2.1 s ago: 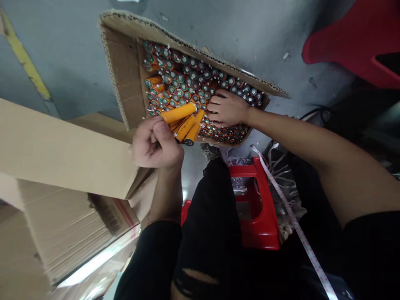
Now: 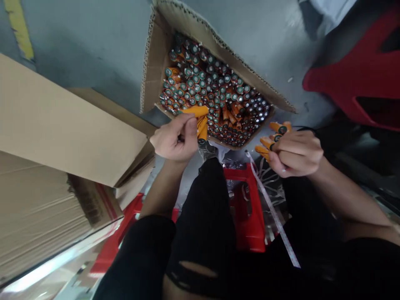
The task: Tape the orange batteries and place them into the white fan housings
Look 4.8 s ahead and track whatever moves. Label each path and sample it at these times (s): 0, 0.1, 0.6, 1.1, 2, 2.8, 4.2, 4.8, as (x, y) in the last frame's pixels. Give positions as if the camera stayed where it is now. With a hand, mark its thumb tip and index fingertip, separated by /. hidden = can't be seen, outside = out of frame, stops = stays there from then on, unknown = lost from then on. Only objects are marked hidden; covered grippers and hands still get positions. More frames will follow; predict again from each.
bunch of orange batteries: (199, 122) (214, 125) outside outside outside outside hidden hidden
bunch of orange batteries: (273, 142) (290, 156) hidden outside hidden hidden hidden hidden
left hand: (191, 118)/(191, 114) (211, 126)/(212, 121) unknown
right hand: (262, 152)/(282, 160) (283, 173)/(306, 185) unknown

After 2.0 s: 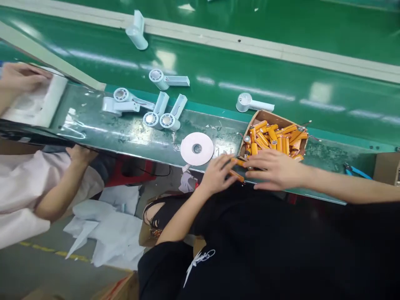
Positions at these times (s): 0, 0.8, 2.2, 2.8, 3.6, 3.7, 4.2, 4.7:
white tape roll: (197, 148) (197, 148) (196, 148) (201, 146) (214, 141) (215, 142) (217, 145) (215, 171)
bunch of orange batteries: (238, 169) (240, 160) hidden hidden hidden hidden hidden hidden
orange battery: hidden hidden (257, 166) (237, 157) (226, 175) (225, 173) (233, 175) (235, 180)
left hand: (235, 173)/(236, 161) (219, 162)/(220, 149) (188, 163)/(191, 149) (190, 160)/(199, 152) (207, 164)/(213, 142) (208, 166)/(214, 141) (203, 172)/(215, 143) (205, 182)/(213, 164)

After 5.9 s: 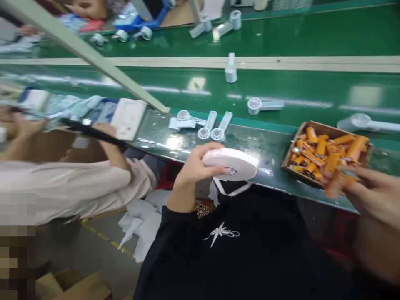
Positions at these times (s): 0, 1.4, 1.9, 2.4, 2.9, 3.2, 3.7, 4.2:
white tape roll: (230, 164) (256, 168) (265, 165) (273, 162) (282, 158) (282, 158) (282, 158) (246, 158)
orange battery: (339, 182) outside outside outside outside (388, 109) (394, 110) outside
white fan housing: (366, 124) (366, 124) outside outside (382, 111) (379, 110) (374, 109) (399, 98)
left hand: (237, 171)/(231, 157) (252, 166)/(251, 153) (382, 142)/(392, 132) (386, 114)/(383, 109) (345, 114)/(346, 116) (363, 106)/(363, 108) (374, 104)/(379, 106) (240, 172)/(246, 161)
right hand: (331, 183)/(327, 173) outside outside outside outside (368, 114)/(371, 107) (362, 118)/(362, 113) (384, 141)/(377, 138)

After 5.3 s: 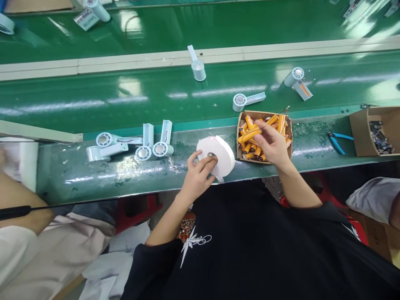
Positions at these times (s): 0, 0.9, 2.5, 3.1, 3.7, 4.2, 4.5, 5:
white tape roll: (215, 157) (220, 157) (203, 160) (203, 160) (203, 160) (199, 151) (177, 142) (212, 148)
orange battery: (251, 135) (247, 155) (280, 90) (261, 103) (283, 97) (305, 91) stops
white fan housing: (246, 100) (246, 100) (259, 103) (260, 101) (263, 90) (295, 88) stops
left hand: (209, 169)/(218, 162) (209, 170)/(227, 168) (250, 104)/(252, 102) (259, 91)/(261, 92) (226, 142)/(226, 136) (206, 166)/(199, 156) (192, 160)/(181, 145) (207, 164)/(215, 152)
right hand: (249, 137)/(247, 125) (244, 159)/(232, 139) (281, 93)/(285, 78) (259, 105)/(258, 99) (269, 95)/(267, 92) (221, 175)/(220, 172) (228, 172)/(229, 168) (249, 133)/(245, 122)

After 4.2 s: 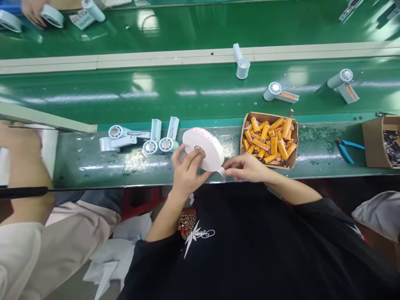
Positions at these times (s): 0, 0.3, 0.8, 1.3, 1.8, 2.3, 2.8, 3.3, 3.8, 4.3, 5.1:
white tape roll: (203, 149) (183, 139) (216, 147) (221, 153) (221, 146) (214, 159) (214, 157) stops
orange battery: hidden hidden (256, 136) (256, 137) (256, 138) (364, 104) (395, 73) outside hidden hidden (279, 90)
white fan housing: (241, 62) (241, 62) (241, 62) (241, 62) (241, 62) (241, 62) (271, 56) (280, 77) (267, 89) (259, 98) (266, 99)
left hand: (208, 164)/(203, 154) (196, 157)/(186, 142) (210, 163)/(219, 152) (210, 165)/(224, 156) (216, 163)/(226, 150) (216, 177)/(220, 164) (265, 59)/(260, 60) (260, 100)/(267, 90) (254, 100)/(260, 88) (247, 101)/(252, 102) (262, 92)/(263, 95)
right hand: (223, 174)/(222, 171) (230, 172)/(231, 169) (254, 135)/(251, 124) unknown

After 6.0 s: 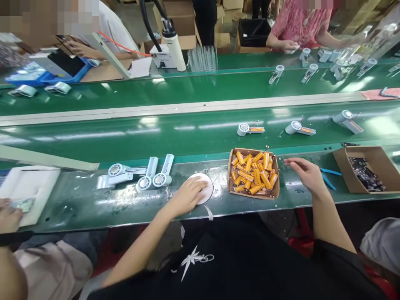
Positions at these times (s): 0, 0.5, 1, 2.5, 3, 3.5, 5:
white tape roll: (200, 188) (200, 174) (197, 178) (211, 180) (218, 206) (198, 188) (198, 188)
orange battery: hidden hidden hidden (233, 180) (267, 158) (264, 165) (227, 136)
white fan housing: (249, 129) (252, 129) (262, 130) stops
white fan housing: (163, 172) (163, 172) (163, 172) (163, 172) (163, 172) (165, 164) (223, 142)
left hand: (202, 192)/(210, 185) (202, 189)/(202, 177) (199, 188)/(200, 179) (206, 191)/(217, 182) (224, 216)/(219, 200) (172, 176)/(168, 176) (223, 135)/(223, 138)
right hand: (288, 162)/(284, 161) (267, 118)/(267, 124) (244, 131)/(244, 138) (229, 189)/(232, 175) (260, 161)/(258, 154) (260, 169)/(272, 158) (226, 138)/(223, 131)

